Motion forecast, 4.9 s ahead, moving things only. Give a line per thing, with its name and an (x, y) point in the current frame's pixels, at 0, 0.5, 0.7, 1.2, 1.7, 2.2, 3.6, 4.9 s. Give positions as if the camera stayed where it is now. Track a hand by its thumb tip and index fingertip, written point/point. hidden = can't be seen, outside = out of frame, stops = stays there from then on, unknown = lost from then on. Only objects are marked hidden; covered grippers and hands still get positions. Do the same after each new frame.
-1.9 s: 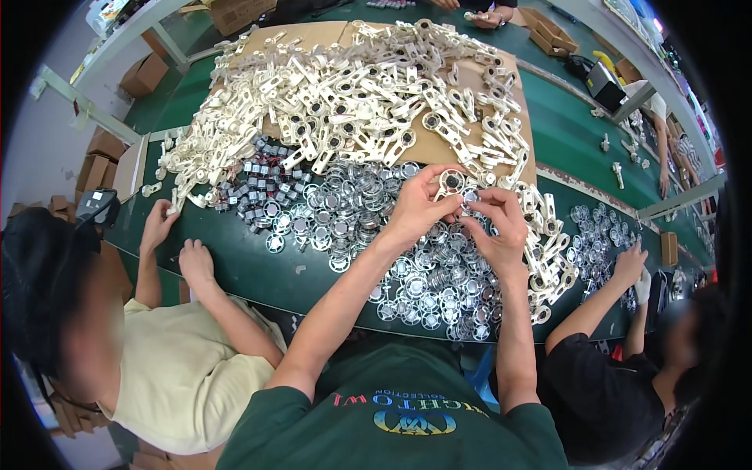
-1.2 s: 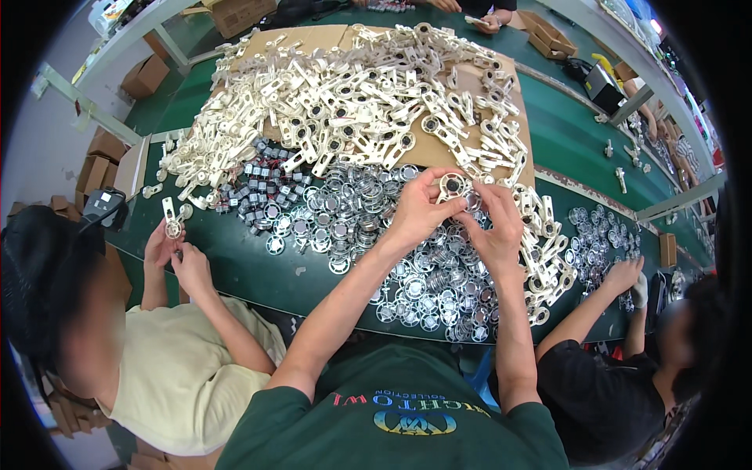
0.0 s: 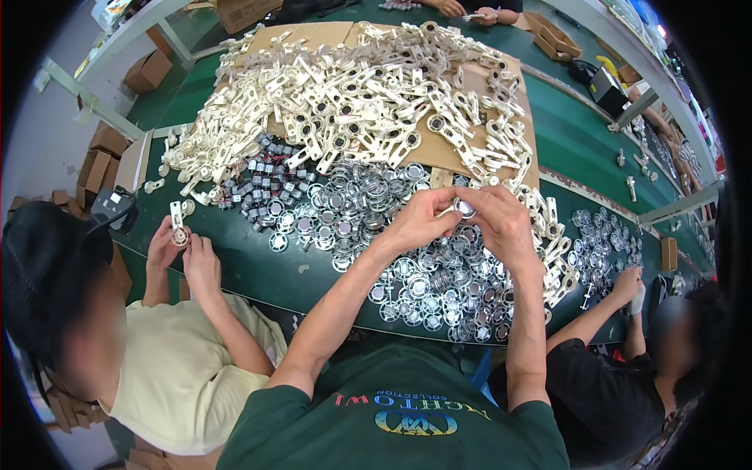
cream plastic fan housing: (458, 208) (458, 212) (458, 213) (458, 215) (461, 212) (474, 200) hidden hidden
cream plastic fan housing: (448, 134) (448, 134) (448, 134) (448, 134) (448, 134) (448, 134) (453, 139) (465, 198)
left hand: (460, 218)/(471, 201) (452, 186)/(470, 201) (455, 190)/(472, 205) (458, 192)/(472, 206) (468, 207)/(475, 199) (473, 206)/(482, 194) (450, 140)/(444, 138) (452, 208)/(462, 181)
right hand: (475, 217)/(464, 192) (469, 221)/(472, 187) (467, 220)/(472, 189) (470, 222)/(472, 192) (469, 221)/(470, 192) (477, 215)/(485, 196) (453, 254)/(455, 240) (474, 207)/(487, 180)

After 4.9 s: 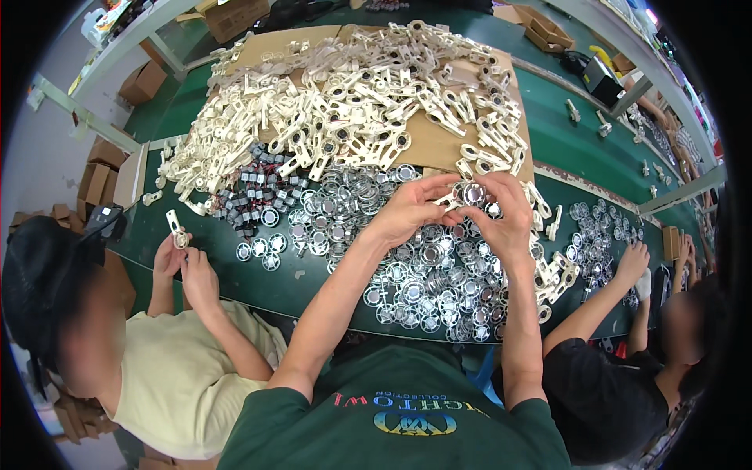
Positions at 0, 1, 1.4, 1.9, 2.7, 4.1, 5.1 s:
cream plastic fan housing: hidden hidden hidden hidden hidden (442, 170) (442, 192)
round chrome cap: hidden hidden hidden hidden hidden (466, 209) (452, 186)
left hand: (444, 209)/(454, 180) (457, 194)/(454, 170) (453, 199)/(455, 173) (449, 209)/(459, 180) (451, 208)/(460, 180) (448, 181)/(439, 155) (444, 203)/(459, 175)
right hand: (467, 207)/(478, 178) (471, 209)/(473, 182) (468, 211)/(470, 185) (466, 208)/(470, 180) (464, 210)/(467, 181) (462, 216)/(467, 200) (454, 197)/(450, 171)

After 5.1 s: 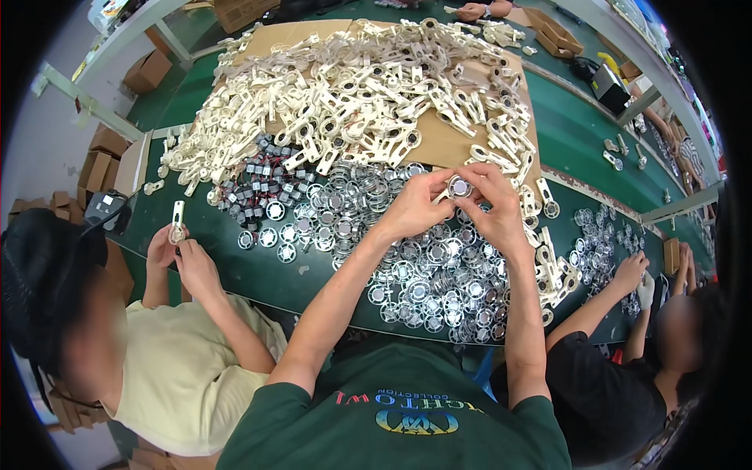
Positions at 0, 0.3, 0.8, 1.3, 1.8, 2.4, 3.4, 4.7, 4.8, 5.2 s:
cream plastic fan housing: (450, 192) (453, 196) (467, 185) (485, 184) hidden hidden hidden hidden hidden hidden
cream plastic fan housing: hidden hidden hidden hidden (490, 172) (456, 179) (457, 178) (457, 202) stops
round chrome cap: hidden hidden hidden hidden hidden hidden (480, 189) (466, 197) (467, 199) (465, 204)
left hand: (452, 204)/(467, 176) (457, 187)/(466, 176) (460, 185)/(469, 175) (478, 179)/(490, 168) (491, 188)/(501, 167) (446, 152)/(465, 155) (474, 190)/(470, 169) (458, 215)/(475, 194) (457, 217)/(476, 195) (457, 221)/(477, 199)
right hand: (462, 197)/(460, 172) (462, 201)/(461, 174) (471, 194)/(475, 189) (493, 190)/(491, 185) (481, 232)/(480, 214) (488, 227)/(482, 209) (479, 199)/(490, 175) (474, 210)/(465, 182) (475, 212)/(465, 183) (477, 216)/(465, 189)

